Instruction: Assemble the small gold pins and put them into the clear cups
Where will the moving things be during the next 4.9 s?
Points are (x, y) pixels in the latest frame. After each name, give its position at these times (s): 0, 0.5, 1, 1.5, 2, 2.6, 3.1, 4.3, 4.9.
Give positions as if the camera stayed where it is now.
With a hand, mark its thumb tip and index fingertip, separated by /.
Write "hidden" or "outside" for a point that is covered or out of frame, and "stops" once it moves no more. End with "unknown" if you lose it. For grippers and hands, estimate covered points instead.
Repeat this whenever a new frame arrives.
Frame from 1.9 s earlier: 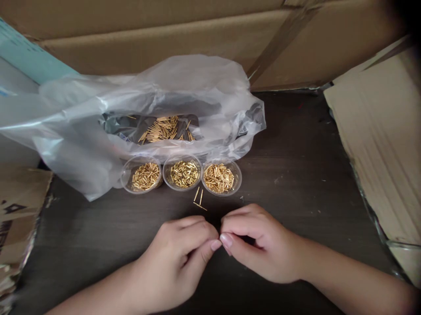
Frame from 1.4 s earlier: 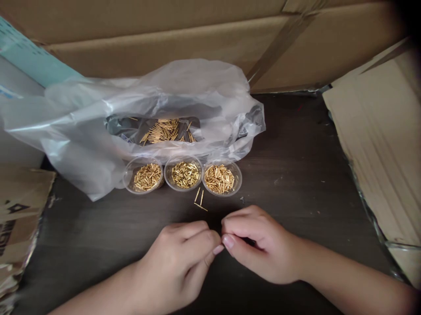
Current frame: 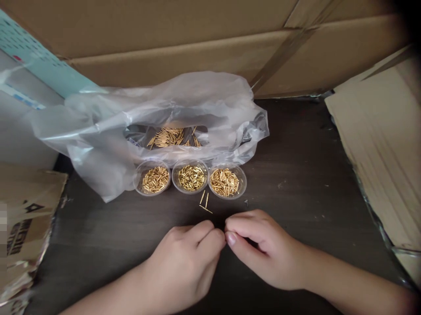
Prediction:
thin gold pin: (225, 233) (222, 233) (227, 257) (224, 264) (223, 248) (224, 242) (224, 237) (218, 228) (221, 230)
left hand: (213, 244)/(219, 257) (218, 240)/(211, 260) (227, 263)/(213, 280) (225, 268)/(209, 284) (220, 252)/(208, 270) (211, 254)/(202, 267) (221, 238)/(221, 256) (217, 224)/(230, 228) (220, 221)/(223, 234)
right hand: (228, 236)/(253, 251) (223, 232)/(244, 249) (234, 259)/(238, 273) (238, 271)/(228, 265) (235, 251)/(238, 261) (235, 245)/(237, 254) (230, 237)/(220, 226) (223, 225)/(212, 203) (223, 233)/(214, 208)

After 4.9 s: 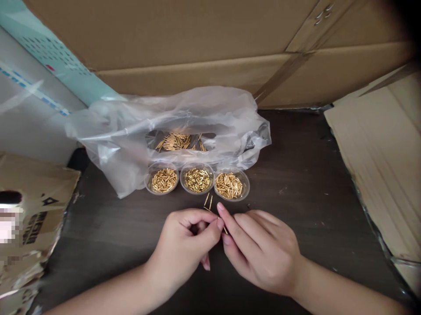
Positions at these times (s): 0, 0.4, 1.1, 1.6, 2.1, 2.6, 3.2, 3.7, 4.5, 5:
thin gold pin: (225, 229) (228, 232) (232, 237) (232, 239) (230, 238) (232, 237) (232, 241) (232, 240) stops
left hand: (224, 221)/(227, 234) (225, 228)/(227, 241) (217, 238)/(229, 249) (217, 242)/(228, 253) (213, 242)/(223, 254) (227, 238)/(233, 247) (226, 239)/(230, 255) (223, 239)/(230, 256) (225, 237)/(231, 253) (225, 237)/(233, 251)
right hand: (226, 233)/(219, 208) (233, 234)/(231, 237) (242, 237)/(247, 252) (241, 239)/(250, 255) (240, 240)/(245, 256) (242, 238)/(252, 252) (239, 239)/(254, 254) (239, 238)/(251, 251) (237, 234)/(249, 250) (237, 237)/(252, 253)

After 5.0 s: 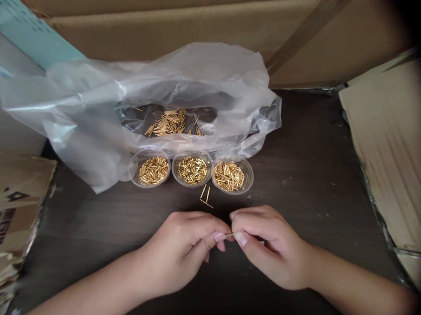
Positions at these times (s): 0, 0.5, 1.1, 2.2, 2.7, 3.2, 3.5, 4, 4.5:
left hand: (222, 234)/(231, 249) (221, 234)/(228, 251) (219, 234)/(225, 253) (216, 235)/(223, 252) (213, 235)/(222, 250) (220, 241)/(225, 253) stops
right hand: (236, 235)/(253, 253) (236, 233)/(252, 253) (238, 236)/(255, 251) (238, 236)/(252, 250) (237, 237)/(248, 253) (236, 236)/(243, 254) (239, 244)/(249, 260) (238, 245)/(246, 259) (236, 241)/(245, 257)

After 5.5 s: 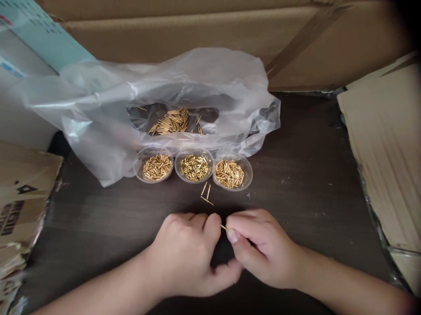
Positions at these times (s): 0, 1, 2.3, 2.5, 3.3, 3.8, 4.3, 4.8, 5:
short gold pin sleeve: hidden hidden hidden hidden hidden (226, 223) (225, 225) (228, 234) (232, 228)
left hand: (229, 250)/(215, 242) (234, 242)/(213, 241) (222, 254)/(228, 246) (222, 252)/(224, 249) (227, 255)/(226, 249) (221, 230)/(225, 233) (219, 225)/(219, 231) (223, 233)/(214, 244) (217, 227)/(217, 237)

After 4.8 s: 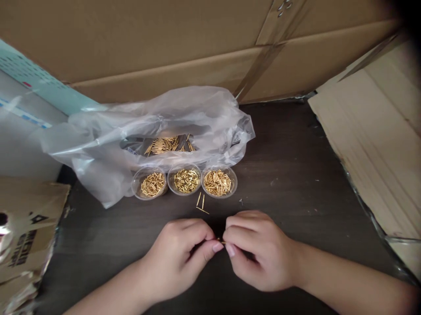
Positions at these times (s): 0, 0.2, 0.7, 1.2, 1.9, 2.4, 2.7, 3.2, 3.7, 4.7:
left hand: (219, 242)/(212, 253) (212, 236)/(213, 246) (215, 241)/(224, 247) (215, 239)/(221, 242) (215, 245)/(221, 253) (215, 244)/(218, 255) (213, 244)/(215, 257) (211, 247)/(210, 262) (211, 250)/(210, 266) (210, 245)/(212, 254)
right hand: (231, 244)/(234, 256) (232, 235)/(241, 248) (233, 235)/(244, 247) (234, 237)/(245, 250) (234, 240)/(244, 250) (235, 241)/(244, 252) (237, 242)/(245, 251) (236, 247)/(248, 257) (235, 249)/(246, 261) (222, 240)/(220, 249)

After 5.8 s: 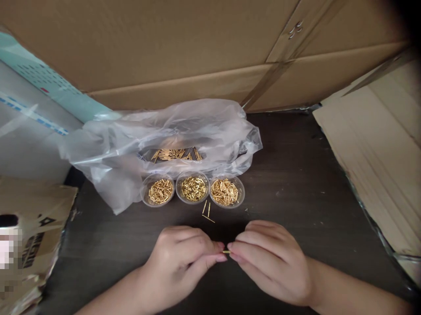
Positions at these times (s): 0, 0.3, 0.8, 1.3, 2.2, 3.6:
short gold pin sleeve: (229, 252) (230, 254) (229, 252) (231, 252) (236, 246) hidden
left hand: (223, 256)/(223, 260) (224, 259)/(227, 257) (225, 258)/(224, 256) (226, 259)/(225, 256) (213, 252)/(221, 254) (211, 250)/(220, 241)
right hand: (237, 251)/(230, 253) (236, 252)/(232, 257) (238, 254)/(230, 252) (238, 252)/(233, 253) (243, 242)/(238, 246) (194, 161)/(193, 150)

